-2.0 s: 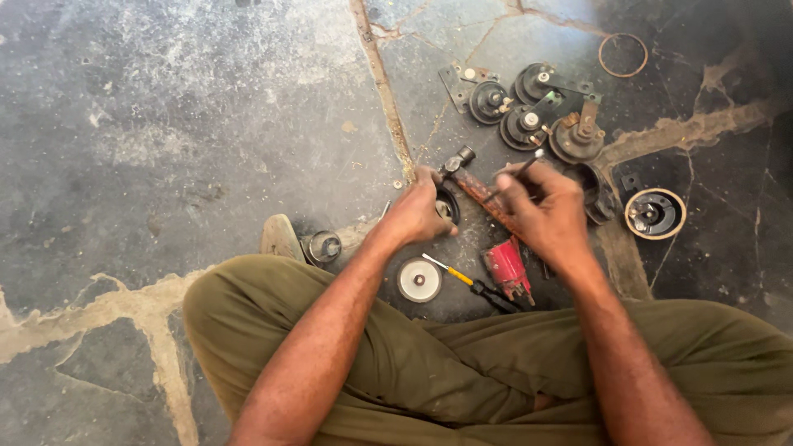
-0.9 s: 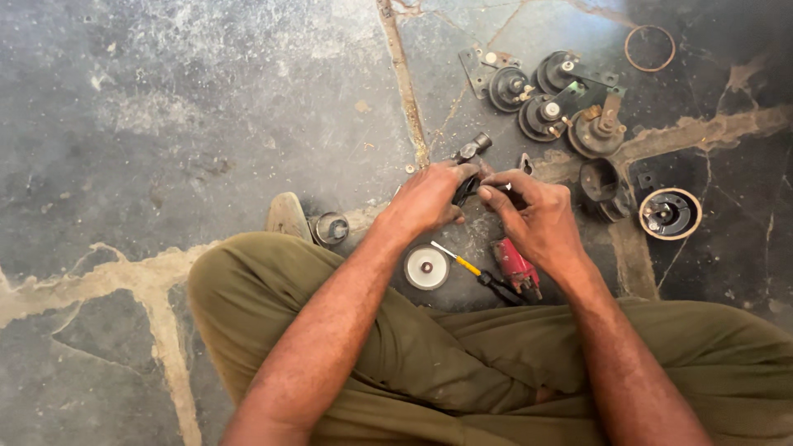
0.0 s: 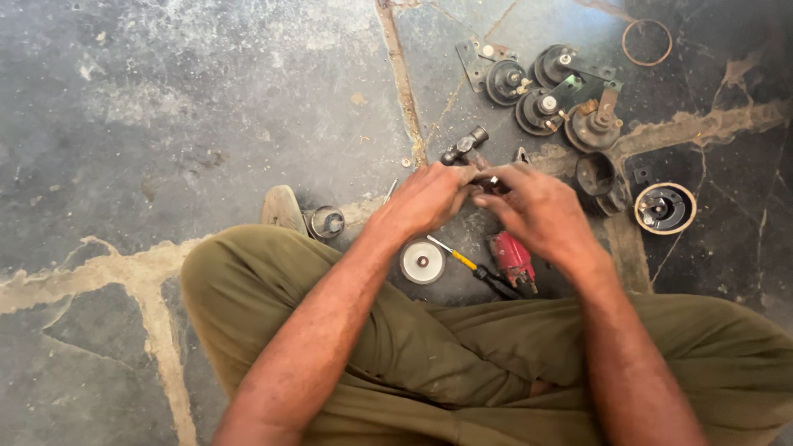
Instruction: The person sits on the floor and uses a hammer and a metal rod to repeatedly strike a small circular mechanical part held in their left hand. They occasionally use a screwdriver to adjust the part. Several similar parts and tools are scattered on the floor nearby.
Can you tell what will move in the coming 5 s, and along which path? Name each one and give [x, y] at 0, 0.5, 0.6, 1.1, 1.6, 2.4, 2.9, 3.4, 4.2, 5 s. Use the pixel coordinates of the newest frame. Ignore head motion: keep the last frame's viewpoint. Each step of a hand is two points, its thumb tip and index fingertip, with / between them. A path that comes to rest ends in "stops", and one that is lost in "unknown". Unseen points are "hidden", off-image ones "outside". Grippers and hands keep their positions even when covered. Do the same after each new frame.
ball-peen hammer with wooden handle: [493, 177] [500, 187] [517, 184] [542, 253] [636, 289] [529, 264] [531, 258] [779, 346] [559, 264] [580, 277]
round black horn housing with exposed brass contacts: [473, 187] [466, 187] [469, 183] hidden hidden [491, 204] [493, 204] [495, 205] [497, 206] [510, 212]
short dark metal punch: [484, 181] [477, 178] [477, 176] [487, 183] [488, 184] [497, 197] [498, 196] [506, 195] [506, 192] [512, 198]
left hand: [469, 189]/[480, 180] [471, 187]/[480, 175] [471, 186]/[473, 185] [460, 191]/[473, 188] [471, 187]/[477, 186] [496, 203]/[499, 196] [501, 209]/[502, 196] [510, 205]/[488, 207] [506, 207]/[492, 204] [520, 211]/[523, 201]
right hand: [482, 204]/[491, 181] [496, 203]/[517, 176] [515, 189]/[532, 172] [541, 269]/[559, 220] [589, 269]/[673, 235] [534, 288]/[566, 230] [534, 284]/[566, 230] [621, 306]/[680, 265] [554, 297]/[600, 242] [577, 301]/[629, 248]

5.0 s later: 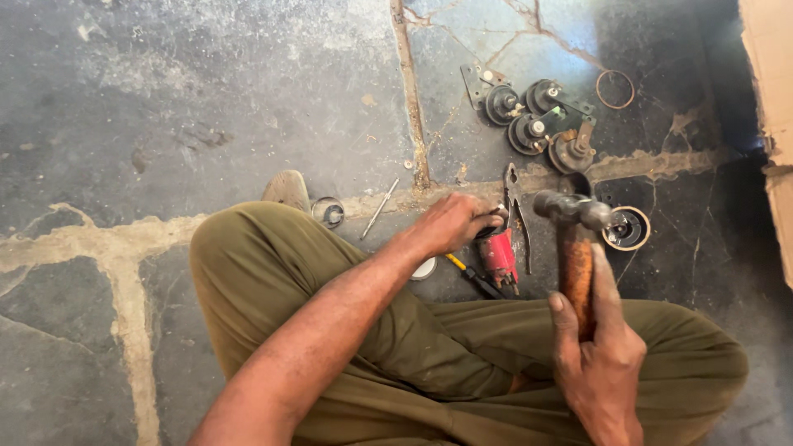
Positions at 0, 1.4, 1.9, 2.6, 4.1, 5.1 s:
ball-peen hammer with wooden handle: [575, 270] [570, 283] [570, 291] [559, 282] [513, 196] [513, 196]
round black horn housing with exposed brass contacts: [489, 224] hidden hidden hidden [473, 225] [476, 186]
short dark metal punch: [492, 212] [507, 232] [507, 237] [508, 237] hidden hidden
left hand: [499, 224]/[501, 216] [506, 235]/[515, 228] [502, 239]/[513, 233] [505, 244]/[508, 237] [467, 222]/[467, 216] [469, 138]/[499, 159]
right hand: [559, 298]/[603, 253] [549, 315]/[571, 286] [545, 316]/[582, 267] [548, 322]/[585, 275] [491, 197]/[492, 184] [498, 208]/[492, 230]

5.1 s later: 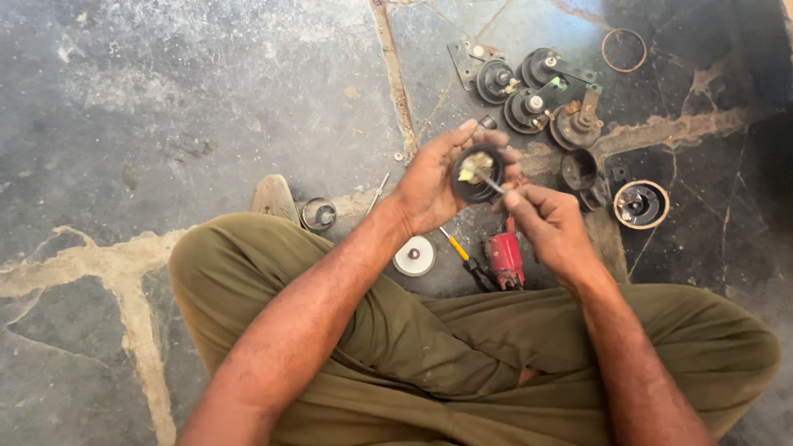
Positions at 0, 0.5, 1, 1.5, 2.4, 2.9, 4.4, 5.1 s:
round black horn housing with exposed brass contacts: [478, 173] [456, 155] [453, 156] [455, 163] [460, 171] [445, 159] [435, 158] [434, 172]
thin steel rod tool: [494, 186] [491, 182] [467, 196] [454, 195] [477, 185] [462, 191] [448, 196] [446, 188]
left hand: [466, 120]/[502, 140] [428, 101]/[484, 132] [440, 118]/[467, 131] [448, 130]/[462, 136] [440, 134]/[478, 160] [429, 125]/[454, 130] [422, 130]/[450, 121] [435, 156]/[445, 149]
right hand: [508, 193]/[504, 217] [506, 200]/[498, 205] [480, 215]/[474, 221] [460, 217]/[464, 192] [486, 191]/[474, 179] [472, 207]/[463, 181] [462, 212]/[452, 196] [455, 206]/[453, 187]

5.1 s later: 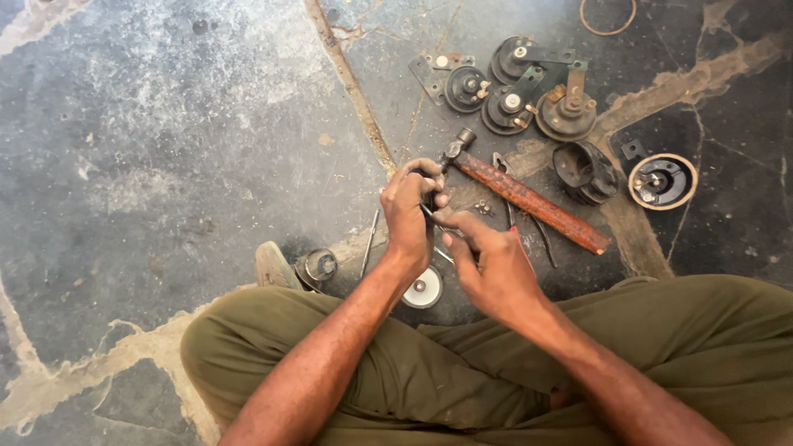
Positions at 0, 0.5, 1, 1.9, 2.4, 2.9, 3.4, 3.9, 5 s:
round black horn housing with exposed brass contacts: [426, 198] [426, 201] [424, 194] [417, 193] [434, 201] [429, 195] [428, 188] [442, 184] [449, 201]
thin steel rod tool: [434, 218] [440, 217] [435, 216] [439, 213] [442, 217] [446, 212] [441, 215] [468, 207] [471, 216]
left hand: [423, 182]/[433, 171] [427, 181]/[440, 176] [419, 167]/[432, 167] [383, 155]/[421, 167] [436, 166]/[446, 176] [427, 172]/[442, 169] [426, 171]/[436, 155] [463, 204]/[458, 149] [464, 227]/[474, 179]
right hand: [447, 235]/[442, 214] [458, 230]/[441, 216] [446, 229]/[436, 204] [459, 231]/[445, 210] [456, 233]/[446, 211] [461, 221]/[444, 205] [455, 228]/[443, 204] [479, 218]/[462, 200] [486, 235]/[470, 211]

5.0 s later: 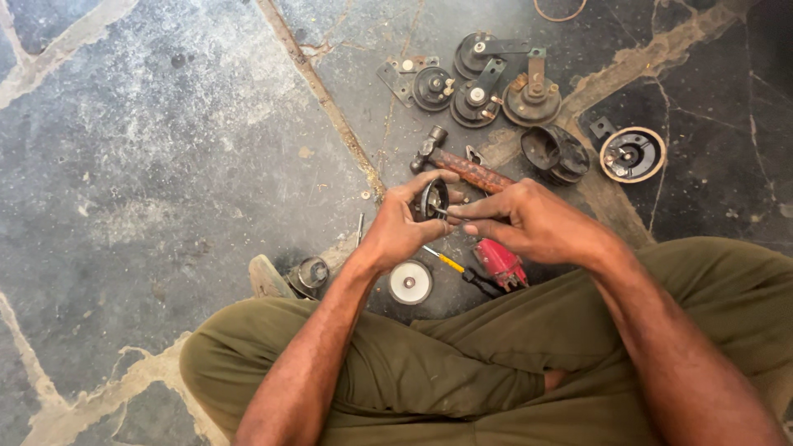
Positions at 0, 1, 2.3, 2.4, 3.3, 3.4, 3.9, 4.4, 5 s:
round black horn housing with exposed brass contacts: [432, 202] [435, 183] [394, 164] [395, 165] [399, 182] [397, 181] [426, 208] [424, 223] [424, 223]
short dark metal punch: hidden hidden hidden hidden hidden hidden hidden [479, 205] [427, 178]
thin steel rod tool: [451, 216] hidden [478, 219] [478, 219] [478, 219] [478, 219] [478, 219] [478, 219] hidden
left hand: [449, 226]/[455, 178] [463, 210]/[434, 151] [352, 154]/[426, 143] [349, 154]/[433, 145] [394, 157]/[409, 162] [388, 157]/[400, 160] [425, 191]/[428, 179] [432, 196]/[429, 173] [437, 200]/[438, 185]
right hand: [466, 233]/[449, 210] [472, 209]/[467, 197] [499, 226]/[509, 220] [498, 227]/[509, 220] [522, 187]/[521, 178] [519, 194]/[521, 185] [508, 220]/[514, 203] [483, 217]/[481, 201] [494, 197]/[509, 166]

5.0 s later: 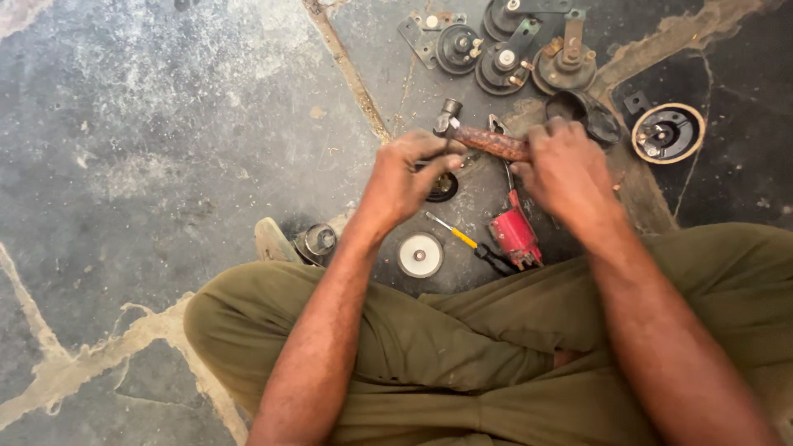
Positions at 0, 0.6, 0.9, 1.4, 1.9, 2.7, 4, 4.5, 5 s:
ball-peen hammer with wooden handle: [520, 150] [515, 139] [547, 154] [537, 158] [577, 184] [558, 194] [528, 208] [535, 170] [495, 209]
round black horn housing with exposed brass contacts: [439, 185] [441, 184] [440, 180] [440, 171] [445, 163] stops
short dark metal punch: [446, 140] [436, 156] [442, 146] [458, 147] [453, 148] [453, 150] [460, 157] [449, 163] hidden
left hand: [455, 164]/[457, 148] [449, 168]/[439, 159] [453, 162]/[437, 154] [449, 159]/[444, 152] [449, 155]/[447, 148] [453, 154]/[444, 153] [457, 163]/[449, 155] [450, 183]/[455, 144] [441, 178]/[456, 144]
right hand: [512, 167]/[530, 134] [510, 153]/[530, 134] [541, 190]/[539, 178] [537, 199]/[561, 141] [555, 239]/[620, 157] [542, 244]/[603, 181] [495, 219]/[521, 192] [507, 176]/[534, 151] [476, 218]/[498, 190]

